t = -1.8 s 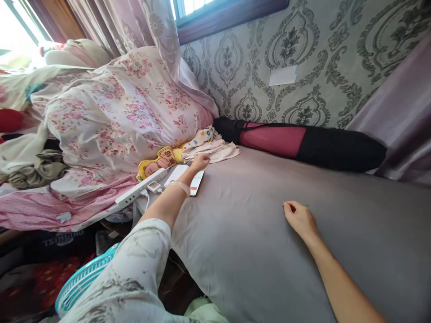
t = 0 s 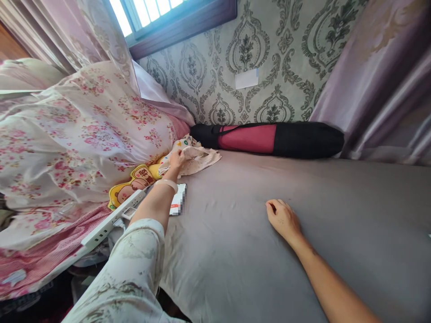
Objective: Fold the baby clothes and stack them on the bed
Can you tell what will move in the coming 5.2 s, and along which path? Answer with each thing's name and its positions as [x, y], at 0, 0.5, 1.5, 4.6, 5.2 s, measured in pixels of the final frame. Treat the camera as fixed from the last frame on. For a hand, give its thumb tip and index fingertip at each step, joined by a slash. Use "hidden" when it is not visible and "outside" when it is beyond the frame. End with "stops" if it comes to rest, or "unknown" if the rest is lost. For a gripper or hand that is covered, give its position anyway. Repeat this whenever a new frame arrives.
pale pink printed long-sleeve baby shirt: [197, 160] [214, 161] [270, 194] [311, 201] [311, 191]
left hand: [184, 153]/[185, 154] [223, 150]/[224, 151] [250, 204]/[252, 194] [253, 135]/[249, 135] [250, 133]/[253, 134]
right hand: [269, 204]/[266, 207] [270, 205]/[266, 207] [300, 193]/[297, 191] [408, 139]/[392, 149] [403, 130]/[396, 140]

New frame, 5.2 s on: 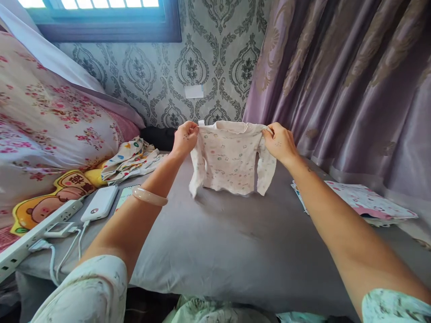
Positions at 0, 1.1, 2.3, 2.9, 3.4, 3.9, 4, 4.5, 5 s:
pale pink printed long-sleeve baby shirt: [230, 159] [219, 235] [219, 192] [219, 194] [221, 193] [221, 193] [223, 192] [219, 188] [218, 190]
left hand: [197, 130]/[199, 131] [175, 154]/[178, 154] [202, 164]/[202, 166] [211, 166]/[210, 167] [210, 165]/[208, 166] [224, 169]/[226, 167] [231, 172]/[234, 171] [240, 175]/[242, 173] [243, 178]/[242, 173]
right hand: [263, 128]/[263, 134] [260, 157]/[261, 161] [238, 168]/[238, 169] [226, 166]/[227, 168] [227, 166]/[228, 167] [259, 183]/[262, 187] [261, 191]/[267, 195] [266, 187]/[269, 188] [282, 180]/[282, 180]

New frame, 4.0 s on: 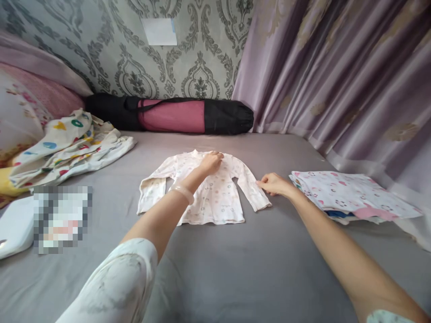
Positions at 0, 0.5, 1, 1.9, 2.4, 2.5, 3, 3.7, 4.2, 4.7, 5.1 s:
left hand: [220, 161]/[224, 159] [230, 165]/[233, 162] [235, 168]/[234, 161] [234, 170]/[233, 161] [226, 167]/[228, 160] [225, 175]/[227, 170] [242, 223]/[239, 220] [242, 213]/[235, 197] [241, 214]/[239, 198] [143, 192]/[135, 189] [154, 193]/[144, 195]
right hand: [256, 184]/[262, 189] [262, 182]/[266, 183] [280, 170]/[280, 170] [243, 172]/[246, 165] [262, 175]/[264, 169] [256, 174]/[256, 167] [237, 176]/[234, 179] [233, 175]/[227, 171] [216, 177]/[219, 169] [207, 160]/[214, 153] [202, 159]/[208, 151]

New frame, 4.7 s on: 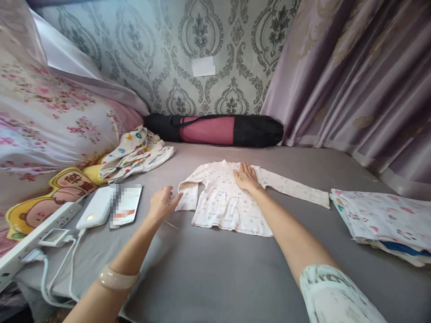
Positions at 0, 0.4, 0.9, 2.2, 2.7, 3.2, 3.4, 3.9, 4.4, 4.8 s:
left hand: [180, 193]/[174, 190] [188, 196]/[180, 196] [168, 171]/[174, 168] [156, 170]/[155, 167] [160, 172]/[161, 168] [201, 175]/[203, 169] [188, 175]/[186, 169] [172, 172]/[172, 169] [200, 182]/[202, 183] [197, 179]/[201, 180]
right hand: [235, 171]/[241, 164] [231, 169]/[236, 162] [211, 177]/[215, 170] [206, 171]/[207, 165] unknown

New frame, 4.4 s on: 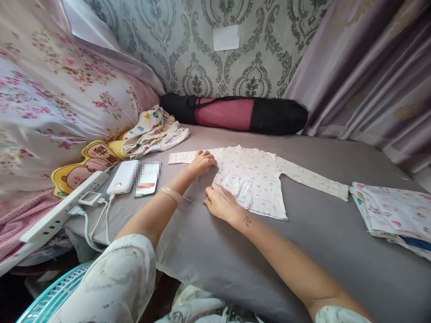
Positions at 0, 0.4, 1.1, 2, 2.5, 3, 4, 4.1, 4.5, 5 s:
left hand: [215, 164]/[216, 166] [212, 161]/[215, 163] [238, 186]/[238, 177] [214, 196]/[208, 199] [207, 194]/[208, 188] [242, 189]/[242, 179] [247, 165]/[244, 158] [247, 163]/[242, 155] [243, 156]/[237, 149] [242, 157]/[237, 150]
right hand: [204, 202]/[206, 199] [214, 194]/[209, 195] [246, 185]/[246, 175] [280, 210]/[282, 214] [285, 212]/[285, 209] [245, 191]/[245, 179] [250, 168]/[253, 161] [251, 164]/[255, 157] [252, 159]/[257, 152] [281, 156]/[280, 153]

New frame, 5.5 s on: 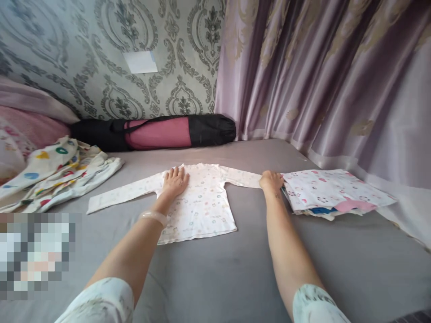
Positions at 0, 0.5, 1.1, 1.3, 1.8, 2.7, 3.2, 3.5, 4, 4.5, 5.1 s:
left hand: [187, 175]/[182, 168] [192, 174]/[191, 165] [219, 175]/[223, 171] [222, 177]/[222, 169] [229, 183]/[224, 169] [184, 170]/[184, 171] [176, 165]/[184, 170] unknown
right hand: [267, 177]/[264, 177] [266, 178]/[266, 176] [259, 173]/[261, 173] [260, 159]/[265, 161] [253, 149]/[257, 151] [223, 152]/[224, 147] [182, 170]/[183, 168] [186, 166]/[186, 169] [203, 173]/[208, 165] [203, 174]/[212, 166] [204, 173]/[218, 166]

